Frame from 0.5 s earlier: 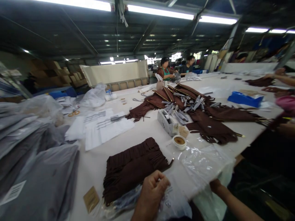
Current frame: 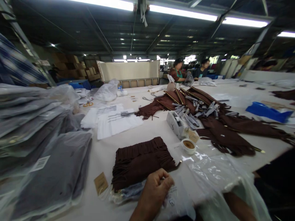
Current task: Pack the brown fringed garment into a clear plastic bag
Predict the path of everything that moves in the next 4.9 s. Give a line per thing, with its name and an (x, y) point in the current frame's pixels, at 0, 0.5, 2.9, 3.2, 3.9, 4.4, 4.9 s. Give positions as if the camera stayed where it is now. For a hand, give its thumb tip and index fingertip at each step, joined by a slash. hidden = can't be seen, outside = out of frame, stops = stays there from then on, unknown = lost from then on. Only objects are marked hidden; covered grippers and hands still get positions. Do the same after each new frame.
large translucent plastic bag with printed text: (119, 123) (119, 123) (122, 120) (122, 119) (121, 123) (123, 126) (124, 127)
small clear plastic bag: (177, 200) (163, 184) hidden hidden (128, 144) (131, 154) (152, 155)
left hand: (173, 178)/(170, 185) (159, 170)/(161, 176) (126, 126)/(125, 127) (129, 124)/(127, 126) (131, 130)/(130, 131) (132, 148)/(133, 145) (152, 163)/(156, 144)

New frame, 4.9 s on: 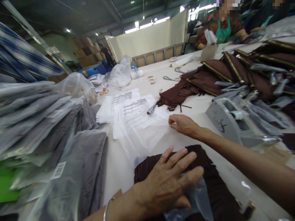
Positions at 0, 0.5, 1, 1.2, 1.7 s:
large translucent plastic bag with printed text: (142, 128) (142, 126) (146, 140) stops
small clear plastic bag: (196, 200) (198, 184) (203, 192) (203, 196) (203, 196)
left hand: (194, 210)/(203, 177) (204, 206)/(202, 188) (202, 214)/(217, 210) (191, 184)/(194, 169) (169, 148)/(170, 144)
right hand: (172, 125)/(171, 125) (170, 125)/(169, 125) (170, 129)/(171, 129) (170, 134)/(172, 134) (171, 140)/(172, 142)

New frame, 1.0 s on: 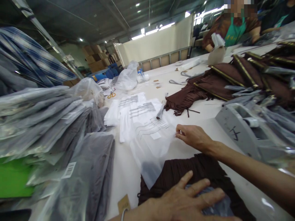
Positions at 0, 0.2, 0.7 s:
left hand: outside (203, 195)/(206, 180) (177, 155)/(178, 150)
right hand: (177, 134)/(178, 135) (178, 139)/(180, 140) (178, 146)/(180, 148)

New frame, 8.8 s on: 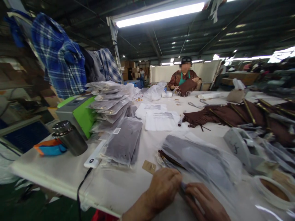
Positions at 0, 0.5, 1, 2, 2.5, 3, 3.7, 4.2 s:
brown fringed garment: (191, 157) (191, 157) (191, 157) (191, 157) (191, 157) (191, 157) (198, 153) (203, 150)
brown cardboard tag: (149, 167) (148, 167) (147, 167) (157, 186) (181, 174) (176, 162) hidden hidden
left hand: (178, 181)/(180, 176) (152, 168)/(154, 162) (139, 171)/(145, 158) (150, 176)/(153, 169) (167, 155)/(170, 157) (166, 161)/(168, 159) (160, 174)/(165, 173) (203, 195)/(209, 195)

